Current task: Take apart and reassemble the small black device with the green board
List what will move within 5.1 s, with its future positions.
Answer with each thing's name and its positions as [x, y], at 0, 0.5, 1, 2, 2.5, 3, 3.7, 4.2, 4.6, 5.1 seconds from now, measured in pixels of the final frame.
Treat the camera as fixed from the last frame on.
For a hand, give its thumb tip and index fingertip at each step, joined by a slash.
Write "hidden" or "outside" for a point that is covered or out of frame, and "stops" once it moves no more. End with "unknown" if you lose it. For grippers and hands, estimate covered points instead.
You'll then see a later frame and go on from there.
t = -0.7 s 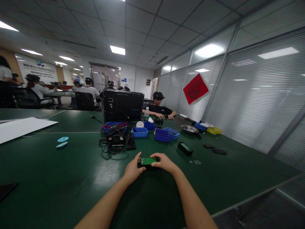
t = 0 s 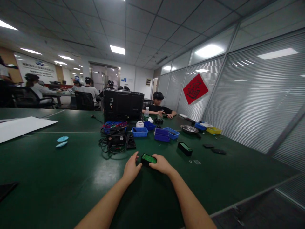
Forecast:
small black device casing: [148, 162] [167, 152] [162, 152] [142, 156] [140, 157] [139, 157] [136, 158] [126, 162] [96, 163] [84, 161]
green circuit board with display: [149, 158] [168, 150] hidden hidden hidden hidden hidden hidden hidden hidden
left hand: [140, 165]/[137, 153] [140, 164]/[137, 153] [141, 165]/[138, 153] [141, 164]/[138, 153] [137, 160]/[136, 154] [142, 160]/[136, 153] [136, 164]/[133, 154] [126, 169]/[123, 158] [95, 168]/[91, 160] [86, 163]/[78, 160]
right hand: [150, 165]/[151, 159] [167, 154]/[171, 153] [162, 155]/[164, 149] [145, 161]/[143, 152] [144, 161]/[141, 155] [147, 158]/[145, 152] [160, 153]/[158, 150] [162, 154]/[160, 154] [162, 156]/[159, 157] [155, 158]/[153, 162]

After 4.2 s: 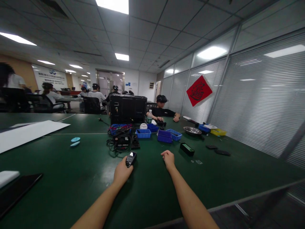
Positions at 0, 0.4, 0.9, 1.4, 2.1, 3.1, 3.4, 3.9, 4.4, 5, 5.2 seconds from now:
small black device casing: [131, 160] [105, 160] [95, 158] [94, 160] [96, 157] [92, 157] [98, 158] [120, 160] [141, 158] [143, 157] [146, 155]
left hand: [131, 166]/[128, 157] [104, 165]/[101, 158] [96, 160]/[90, 157] [83, 158]/[88, 159] [96, 161]/[89, 152] [96, 159]/[84, 154] [100, 160]/[93, 155] [121, 165]/[117, 156] [143, 163]/[136, 154] [135, 166]/[138, 155] [134, 164]/[136, 156]
right hand: [165, 154]/[162, 154] [164, 156]/[162, 156] [157, 158]/[156, 161] [154, 154]/[152, 159] [156, 156]/[153, 159] [156, 156]/[153, 159] [156, 156]/[153, 159] [155, 156]/[153, 159] [155, 156]/[153, 159] [142, 161]/[145, 153] [148, 160]/[150, 152]

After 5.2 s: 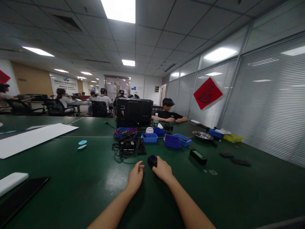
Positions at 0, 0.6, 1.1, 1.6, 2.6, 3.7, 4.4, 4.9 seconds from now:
small black device casing: [153, 162] [170, 153] [151, 162] [147, 167] [148, 167] [150, 168] [153, 175] [151, 173]
green circuit board with display: hidden [168, 162] [168, 162] [166, 157] [171, 158] [161, 160] [158, 163] [153, 161]
left hand: [140, 171]/[142, 162] [142, 170]/[141, 161] [147, 172]/[147, 164] [147, 173]/[148, 167] [147, 173]/[149, 171] [144, 170]/[140, 157] [148, 181]/[148, 165] [147, 178]/[145, 165]
right hand: [155, 167]/[157, 158] [170, 155]/[174, 151] [154, 158]/[152, 160] [167, 156]/[166, 158] [170, 160]/[174, 157] [161, 162]/[161, 158] [160, 168]/[160, 161] [156, 166]/[154, 159]

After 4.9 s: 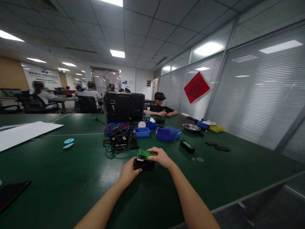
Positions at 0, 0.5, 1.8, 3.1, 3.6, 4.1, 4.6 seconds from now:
small black device casing: [144, 165] [144, 165] [153, 153] [137, 158] [135, 160] [137, 162] [133, 160]
green circuit board with display: [145, 154] [144, 159] [153, 152] hidden hidden hidden hidden
left hand: [140, 170]/[138, 158] [140, 170]/[137, 159] [138, 166]/[135, 155] [132, 165]/[136, 157] [128, 163]/[131, 158] [132, 159]/[133, 157] [135, 164]/[132, 153]
right hand: [149, 158]/[147, 152] [146, 164]/[145, 157] [152, 156]/[156, 153] [138, 164]/[137, 154] [131, 175]/[130, 161] [141, 154]/[139, 156] [142, 154]/[140, 156]

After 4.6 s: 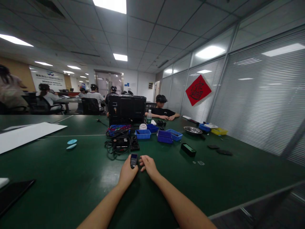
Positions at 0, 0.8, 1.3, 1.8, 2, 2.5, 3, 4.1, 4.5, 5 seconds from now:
small black device casing: [134, 162] [127, 165] [110, 166] [93, 163] [91, 162] [93, 162] [94, 162] [94, 162] [98, 162] [109, 164]
left hand: [135, 165]/[133, 155] [129, 169]/[125, 159] [112, 170]/[108, 161] [95, 165]/[89, 159] [95, 164]/[86, 159] [95, 165]/[88, 159] [96, 165]/[88, 159] [96, 166]/[89, 160] [99, 167]/[93, 160] [110, 168]/[105, 160]
right hand: [143, 157]/[140, 158] [160, 160]/[157, 160] [160, 160]/[157, 160] [159, 159]/[157, 160] [159, 159]/[156, 160] [156, 159]/[154, 161] stops

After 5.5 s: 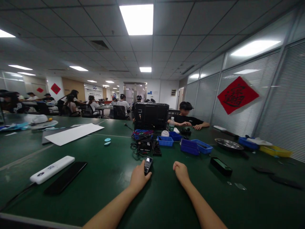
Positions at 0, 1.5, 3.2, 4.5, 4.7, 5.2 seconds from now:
small black device casing: [148, 166] [182, 165] [166, 166] [168, 169] stops
left hand: [150, 173]/[144, 160] [167, 179]/[168, 172] [167, 176]/[168, 175] [168, 180]/[171, 173] stops
right hand: [177, 168]/[175, 170] [184, 169]/[186, 166] unknown

